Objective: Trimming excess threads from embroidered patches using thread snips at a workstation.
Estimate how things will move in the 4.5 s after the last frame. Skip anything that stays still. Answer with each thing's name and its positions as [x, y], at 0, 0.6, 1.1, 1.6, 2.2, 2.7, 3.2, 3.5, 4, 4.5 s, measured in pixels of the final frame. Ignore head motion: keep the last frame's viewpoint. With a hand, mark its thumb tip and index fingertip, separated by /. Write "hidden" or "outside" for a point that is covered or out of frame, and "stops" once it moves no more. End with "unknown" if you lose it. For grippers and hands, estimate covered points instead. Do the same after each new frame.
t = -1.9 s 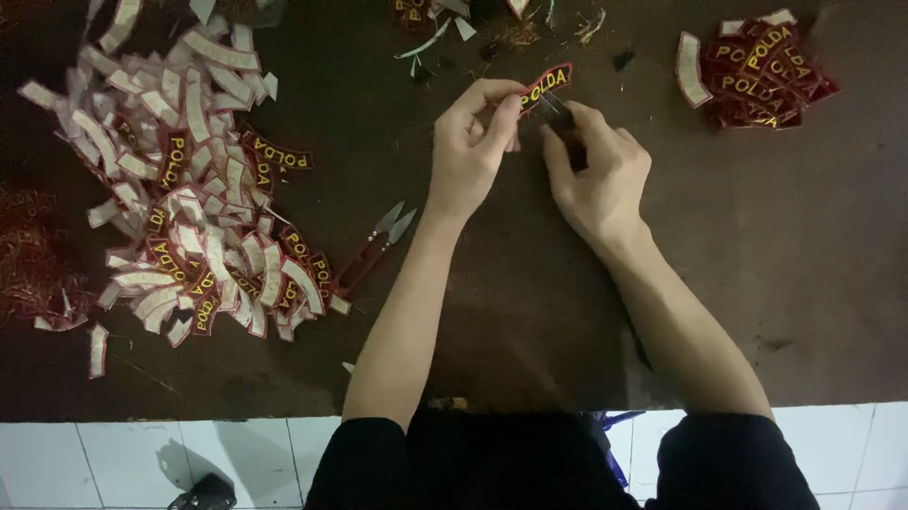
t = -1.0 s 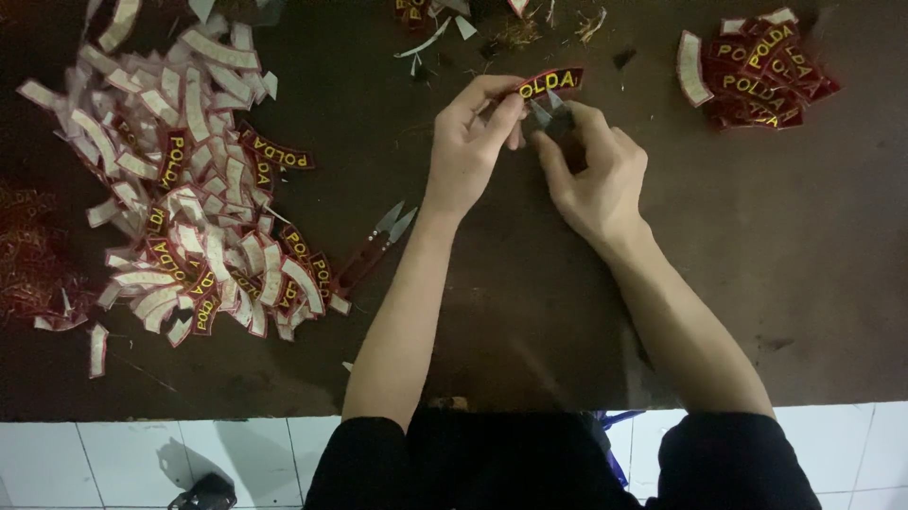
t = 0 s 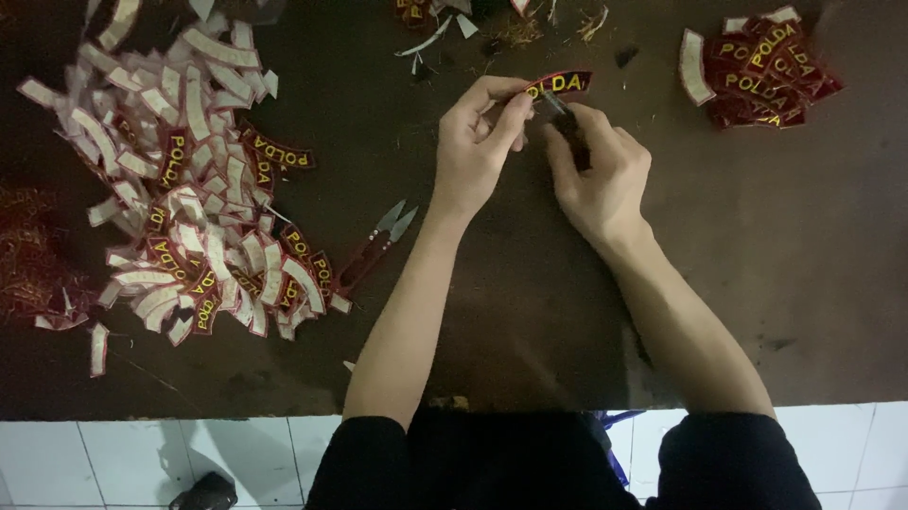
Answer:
maroon POLDA patch: [555, 84] [554, 83] [551, 87] [544, 90] [557, 99] [548, 88] [549, 92] [553, 122] [562, 110] [554, 87]
thread snips with yellow handle: [566, 120] [564, 121] [563, 124] [559, 120] [573, 119] [557, 123] [574, 120] [588, 149] [610, 142] [606, 124]
left hand: [524, 104]/[535, 94] [529, 106]/[536, 103] [528, 107]/[533, 110] [532, 107]/[539, 114] [538, 114]/[559, 107] [523, 102]/[539, 99] [526, 109]/[541, 106] [543, 126]/[562, 130] [538, 119]/[558, 114] [536, 107]/[555, 75]
right hand: [552, 128]/[560, 113] [550, 130]/[563, 113] [550, 130]/[559, 112] [563, 132]/[558, 114] [582, 124]/[559, 101] [546, 133]/[559, 117] [564, 126]/[568, 111] [558, 125]/[564, 123] [574, 118]/[597, 83] [575, 125]/[603, 103]

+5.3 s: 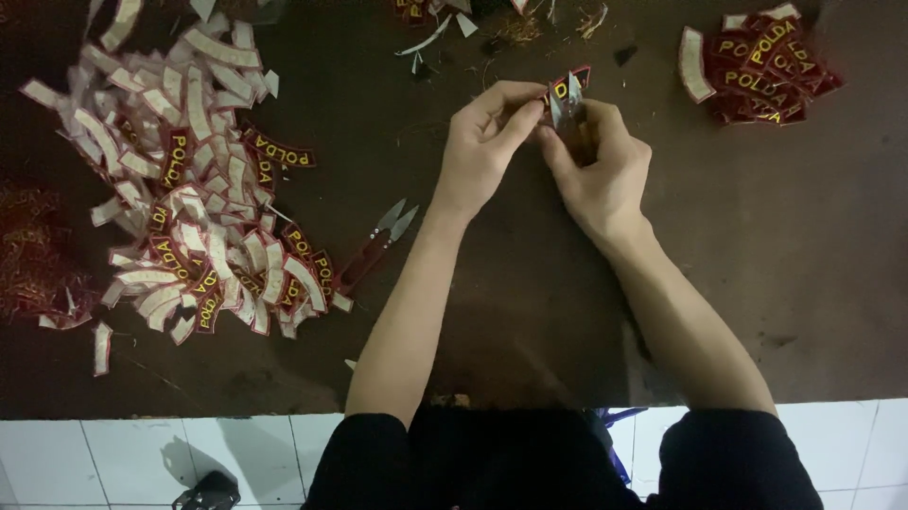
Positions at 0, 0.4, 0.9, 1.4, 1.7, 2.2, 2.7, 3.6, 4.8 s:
maroon POLDA patch: [559, 89] [544, 80] [555, 89] [534, 79] [533, 87] [538, 91] [545, 112] [531, 110] [525, 98]
thread snips with yellow handle: [572, 120] [566, 121] [561, 125] [570, 120] [567, 121] [589, 119] [607, 131] [594, 138] [562, 124]
left hand: [537, 108]/[552, 95] [524, 97]/[534, 85] [533, 107]/[543, 97] [513, 97]/[536, 78] [514, 101]/[537, 88] [530, 105]/[539, 94] [551, 122]/[559, 115] [538, 114]/[540, 115] [523, 103]/[531, 115]
right hand: [544, 130]/[570, 111] [544, 134]/[564, 125] [544, 135]/[558, 119] [548, 132]/[567, 118] [546, 132]/[566, 120] [562, 123]/[584, 104] [570, 116]/[578, 111] [580, 136]/[581, 143] [543, 133]/[569, 118]

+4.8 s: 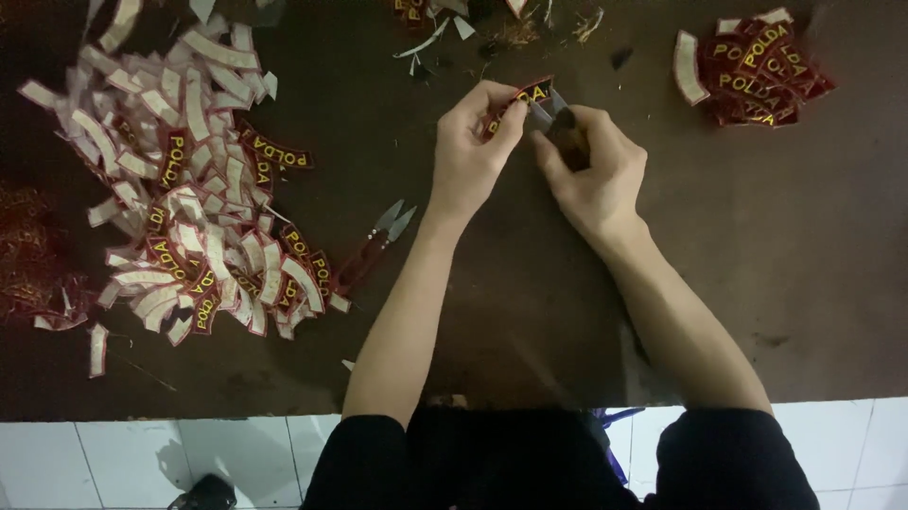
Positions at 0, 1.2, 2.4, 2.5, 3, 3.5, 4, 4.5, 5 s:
maroon POLDA patch: [522, 101] [516, 98] [545, 119] [551, 119] [576, 100] [588, 98] [566, 98] [528, 96] [534, 96]
thread snips with yellow handle: [559, 126] [562, 123] [597, 129] [615, 123] [639, 102] [642, 100] [584, 137] [565, 134] [560, 138]
left hand: [520, 105]/[528, 117] [507, 106]/[530, 96] [542, 122]/[556, 128] [521, 103]/[543, 101] [539, 111]/[538, 122] [551, 125]/[558, 113] [545, 120]/[536, 126] [531, 106]/[535, 110] [536, 115]/[543, 117]
right hand: [540, 135]/[565, 120] [546, 132]/[562, 115] [573, 119]/[577, 132] [586, 114]/[604, 141] [608, 98]/[604, 114] [611, 94]/[604, 112] [561, 129]/[573, 146] [543, 145]/[564, 146] [540, 147]/[557, 157]

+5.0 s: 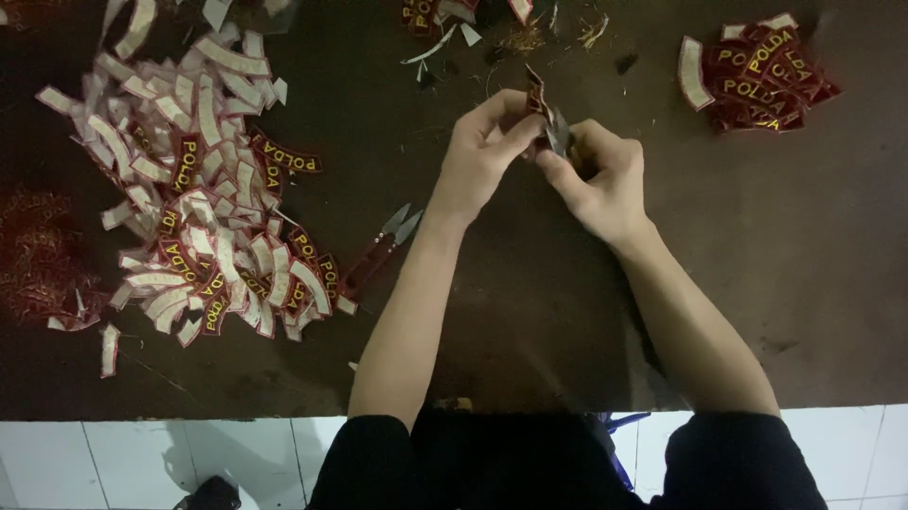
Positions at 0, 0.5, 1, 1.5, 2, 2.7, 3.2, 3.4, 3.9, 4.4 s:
maroon POLDA patch: [539, 102] [543, 104] [543, 105] [545, 105] [562, 115] [645, 86] [628, 96] [594, 115] [568, 119] [804, 72]
thread snips with yellow handle: [565, 143] [566, 143] [567, 143] [570, 143] [628, 125] [689, 106] [684, 104] [658, 109] [620, 116] [818, 101]
left hand: [542, 120]/[548, 123] [544, 119]/[548, 127] [548, 119]/[550, 126] [550, 121]/[551, 131] [553, 133]/[555, 128] [578, 183]/[594, 204] [573, 130]/[574, 146] [574, 136]/[578, 114] [560, 120]/[562, 128] [524, 101]/[549, 79]
right hand: [545, 152]/[562, 162] [542, 150]/[572, 167] [549, 146]/[580, 176] [550, 145]/[577, 175] [586, 113]/[585, 122] [670, 83]/[691, 31] [661, 93]/[652, 96] [620, 102]/[617, 115] [582, 118]/[579, 125] [801, 81]/[785, 106]

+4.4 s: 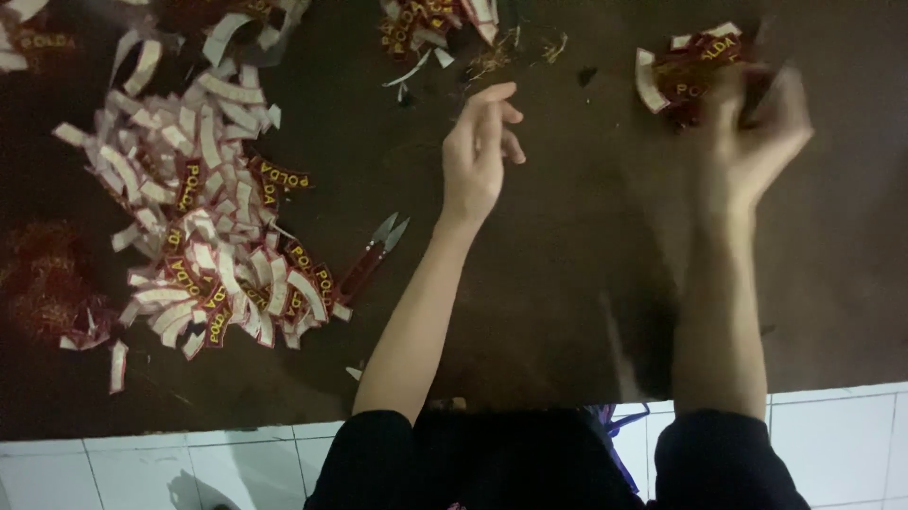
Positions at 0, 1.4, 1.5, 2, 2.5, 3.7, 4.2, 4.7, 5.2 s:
maroon POLDA patch: [738, 71] [734, 48] stops
thread snips with yellow handle: [756, 96] [558, 143] [554, 145] [589, 146] [594, 136] [542, 152] [580, 124] [537, 146] [543, 140]
maroon POLDA patch: [282, 176] [276, 174] [276, 177] [433, 145] [533, 132] [518, 117] [519, 115] [523, 111] [530, 109]
left hand: [492, 111]/[516, 91] [287, 188]/[279, 172] [282, 186]/[281, 177] [446, 132]/[425, 119] [516, 141]/[512, 135] [499, 127]/[509, 112] [495, 126]/[505, 117] [491, 125]/[505, 120] [506, 127]/[519, 138]
right hand: [740, 80]/[728, 102] [548, 151]/[553, 119] [544, 154]/[548, 121] [547, 146]/[547, 118] [559, 129]/[554, 129] [519, 157]/[539, 138] [553, 130]/[567, 105] [516, 154]/[542, 135] [522, 152]/[552, 128]

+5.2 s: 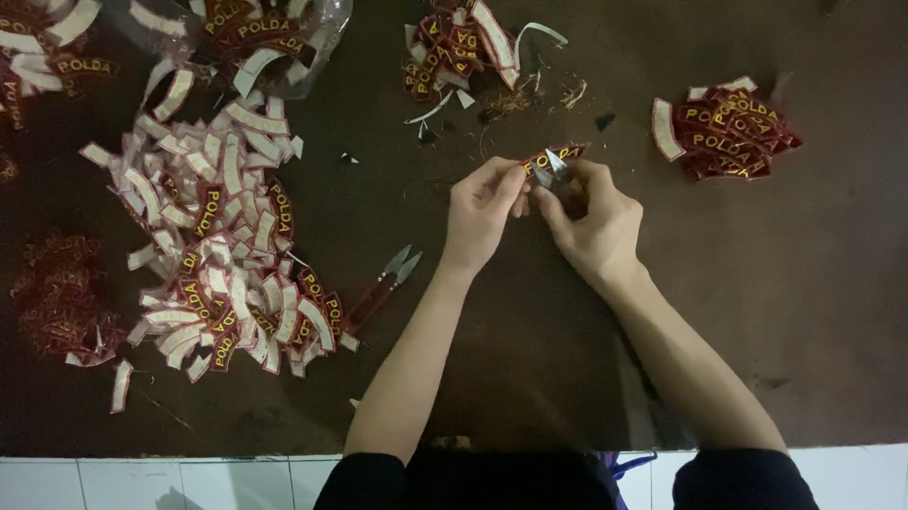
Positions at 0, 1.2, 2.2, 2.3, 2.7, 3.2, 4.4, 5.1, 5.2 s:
maroon POLDA patch: [550, 156] [547, 155] [549, 158] [547, 156] [544, 155] [542, 155] [546, 157] [533, 155] [530, 153]
left hand: [525, 170]/[537, 181] [518, 170]/[529, 168] [516, 171]/[525, 165] [517, 170]/[525, 165] [516, 172]/[524, 165] [516, 172]/[522, 170] [516, 172]/[526, 166] [516, 167]/[526, 154] [513, 166]/[523, 152]
right hand: [539, 193]/[569, 171] [538, 192]/[560, 186] [538, 193]/[562, 190] [537, 193]/[563, 189] [538, 194]/[563, 191] [540, 197]/[563, 189] [538, 193]/[556, 192] [543, 189]/[568, 186] [542, 190]/[566, 186]

